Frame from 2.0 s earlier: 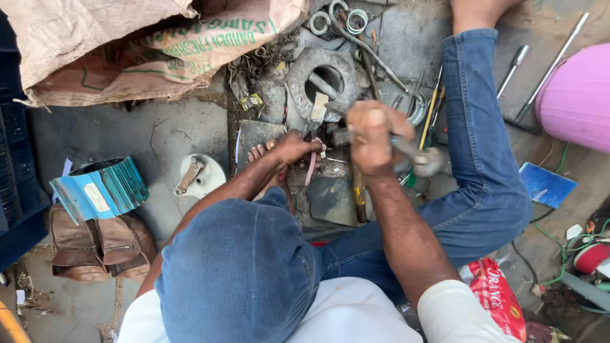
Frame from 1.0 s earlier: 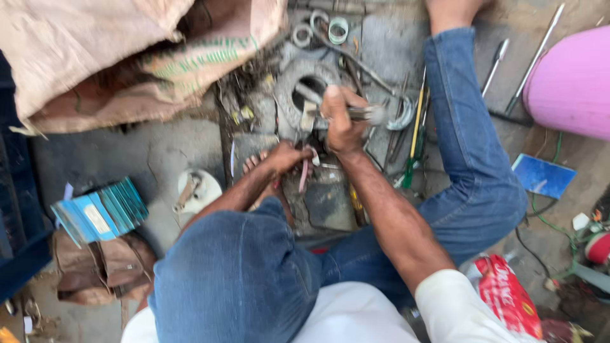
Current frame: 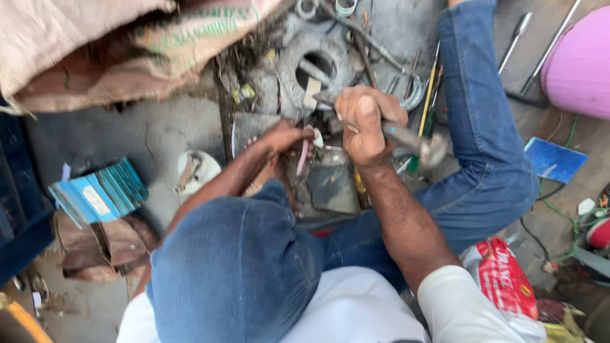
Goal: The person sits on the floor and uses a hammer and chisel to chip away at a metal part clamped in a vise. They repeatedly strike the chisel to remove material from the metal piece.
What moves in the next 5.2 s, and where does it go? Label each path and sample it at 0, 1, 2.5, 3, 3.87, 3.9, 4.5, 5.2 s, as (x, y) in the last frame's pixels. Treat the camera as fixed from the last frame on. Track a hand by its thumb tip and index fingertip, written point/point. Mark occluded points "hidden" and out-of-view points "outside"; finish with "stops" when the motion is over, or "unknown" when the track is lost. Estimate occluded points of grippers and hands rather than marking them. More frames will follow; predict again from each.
metal-handled hammer: (383, 126) (366, 89) (386, 82) (346, 89) (325, 113) (330, 111) (366, 99) (350, 99)
pliers with pink-red handles: (304, 140) (296, 140) (297, 146) (299, 144) (298, 149) (298, 152) (298, 136) (300, 138)
small metal part with beige band: (312, 93) (304, 90) (303, 102) (306, 99) (306, 96) (306, 96) (305, 94) (310, 97)
right hand: (359, 105)/(350, 124) (410, 61)/(393, 87) (361, 71)/(358, 97) (331, 64)/(336, 89) (312, 88)/(309, 88) (311, 94)/(308, 92) (337, 98)/(335, 114) (324, 85)/(320, 99)

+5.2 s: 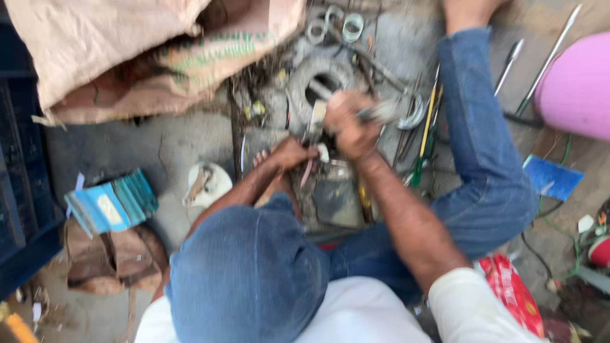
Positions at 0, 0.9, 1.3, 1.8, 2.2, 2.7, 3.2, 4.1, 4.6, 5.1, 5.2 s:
metal-handled hammer: (357, 116) (321, 166) (362, 107) (363, 138) (385, 143) (354, 152) (360, 152) (400, 161) (382, 159) stops
pliers with pink-red handles: (308, 153) (297, 181) (303, 153) (304, 158) (303, 151) (310, 156) (313, 155) (282, 132) (277, 130) (285, 133) (289, 127)
small metal part with beige band: (317, 114) (315, 131) (314, 116) (315, 122) (323, 131) (337, 134) (333, 139) (314, 119) (296, 110) (307, 113) (312, 111)
left hand: (316, 155)/(310, 154) (305, 166)/(304, 161) (314, 158)/(306, 162) (310, 161)/(310, 151) (311, 158)/(310, 151) (319, 159)/(313, 146) (320, 160)/(319, 143) (291, 141)/(284, 125) (287, 134)/(276, 121) (289, 139)/(284, 128) (290, 135)/(285, 123)
right hand: (333, 103)/(329, 116) (297, 161)/(314, 161) (347, 99)/(353, 118) (353, 130)/(363, 121) (374, 143)/(380, 132) (335, 149)/(345, 138) (335, 154)/(343, 136) (392, 144)/(378, 149) (373, 142)/(361, 147) (369, 149)/(356, 154) (368, 148)/(355, 153)

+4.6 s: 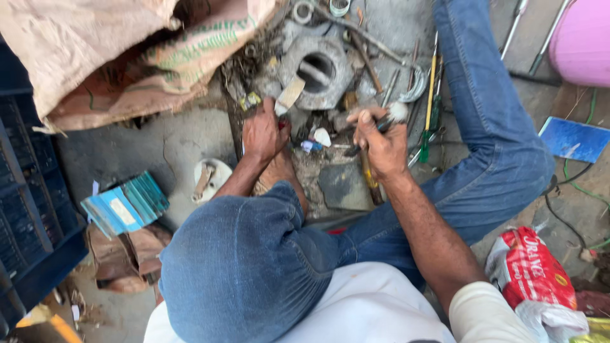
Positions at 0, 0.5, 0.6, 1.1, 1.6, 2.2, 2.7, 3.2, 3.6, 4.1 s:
metal-handled hammer: (375, 131) (372, 133) (373, 135) (334, 136) (304, 128) (334, 80) (347, 77) (325, 76) (331, 69) (321, 70)
pliers with pink-red handles: (273, 117) (282, 119) (285, 113) (280, 113) (279, 107) (275, 113) (274, 114) (272, 112) (273, 113) (270, 118)
small metal part with beige band: (290, 94) (301, 97) (306, 94) (301, 95) (300, 84) (299, 88) (298, 95) (303, 94) (303, 95) (299, 100)
right hand: (363, 114)/(352, 121) (360, 122)/(348, 130) (359, 121)/(347, 129) (307, 151)/(324, 151) (278, 135)/(296, 141) (313, 79)/(312, 89) (318, 59)/(314, 72) (305, 62)/(314, 81) (311, 58)/(316, 79) (293, 51)/(306, 71)

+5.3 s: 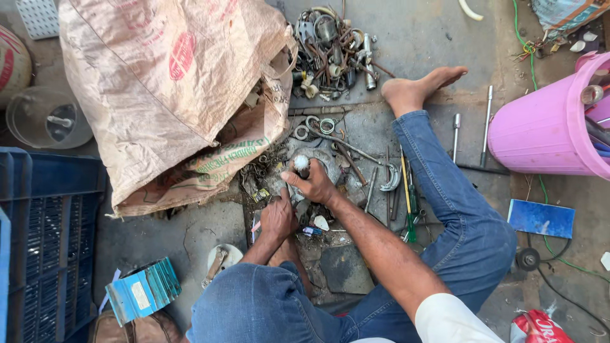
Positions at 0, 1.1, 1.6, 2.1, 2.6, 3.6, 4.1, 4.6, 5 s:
metal-handled hammer: (302, 172) (297, 157) (305, 154) (321, 161) (342, 138) (318, 140) (294, 149) (298, 154) (289, 154)
pliers with pink-red handles: (276, 206) (285, 200) (288, 201) (288, 201) (279, 205) (277, 208) (277, 202) stops
small metal part with beige band: (296, 192) hidden (298, 179) (302, 174) (298, 180) (297, 186) hidden hidden hidden
left hand: (293, 211)/(283, 197) (284, 216)/(274, 188) (285, 211)/(276, 195) (284, 215)/(276, 197) (276, 218)/(267, 199) (273, 227)/(263, 205) (275, 216)/(264, 198) (272, 223)/(264, 197) (271, 219)/(262, 198)
right hand: (284, 177)/(291, 173) (279, 162)/(299, 171) (314, 153)/(301, 160) (330, 150)/(316, 163) (357, 143)/(332, 151) (300, 142)/(303, 155) (280, 145)/(291, 159) (277, 150)/(288, 164) (273, 151)/(282, 163)

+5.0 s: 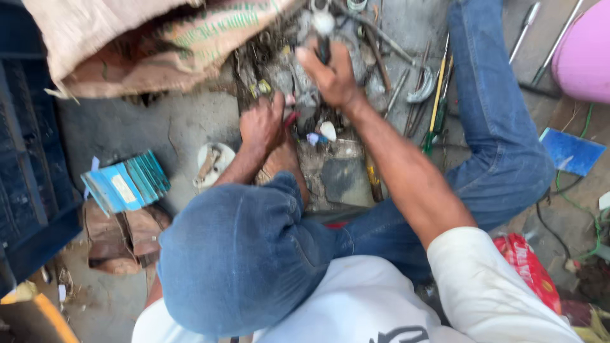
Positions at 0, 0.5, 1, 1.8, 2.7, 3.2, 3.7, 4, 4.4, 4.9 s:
metal-handled hammer: (323, 51) (329, 64) (334, 48) (318, 15) (324, 58) (355, 122) (346, 135) (352, 156) (335, 143) (330, 157)
pliers with pink-red handles: (290, 111) (292, 118) (295, 113) (290, 97) (294, 111) (301, 109) (302, 111) (312, 113) (301, 110) (297, 113)
left hand: (284, 130)/(275, 105) (286, 124)/(277, 98) (288, 129)/(276, 102) (291, 119)/(278, 96) (298, 116)/(284, 94) (295, 125)/(291, 95) (293, 124)/(286, 102) (306, 132)/(297, 103) (308, 128)/(288, 102) (302, 126)/(288, 107)
right hand: (302, 45)/(311, 64) (300, 48)/(313, 68) (299, 40)/(316, 64) (294, 23)/(299, 30) (306, 53)/(305, 39) (342, 129)/(339, 123) (333, 141)/(330, 137) (336, 144)/(329, 141) (311, 144)/(314, 149) (305, 156)/(325, 150)

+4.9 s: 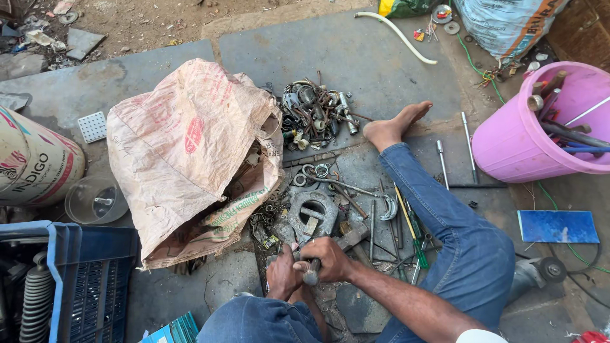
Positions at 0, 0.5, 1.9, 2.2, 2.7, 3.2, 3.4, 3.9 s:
metal-handled hammer: (314, 266) (300, 267) (300, 281) (296, 268) (301, 278) (299, 269) (300, 262) (300, 259)
small metal part with beige band: (311, 228) (311, 228) (310, 238) (309, 239) (311, 231) (306, 246) (311, 233) (307, 239)
left hand: (301, 263)/(288, 252) (298, 263)/(293, 261) (299, 276)/(294, 274) (296, 276)/(291, 275) (297, 275)/(291, 274) (300, 277)/(290, 275) (299, 273)/(294, 270) (300, 281)/(288, 279)
right hand: (294, 268)/(309, 263) (281, 271)/(288, 268) (285, 283)/(282, 270) (278, 279)/(279, 267) (285, 280)/(284, 265) (298, 275)/(286, 253) (289, 267)/(289, 257) (292, 267)/(285, 250)

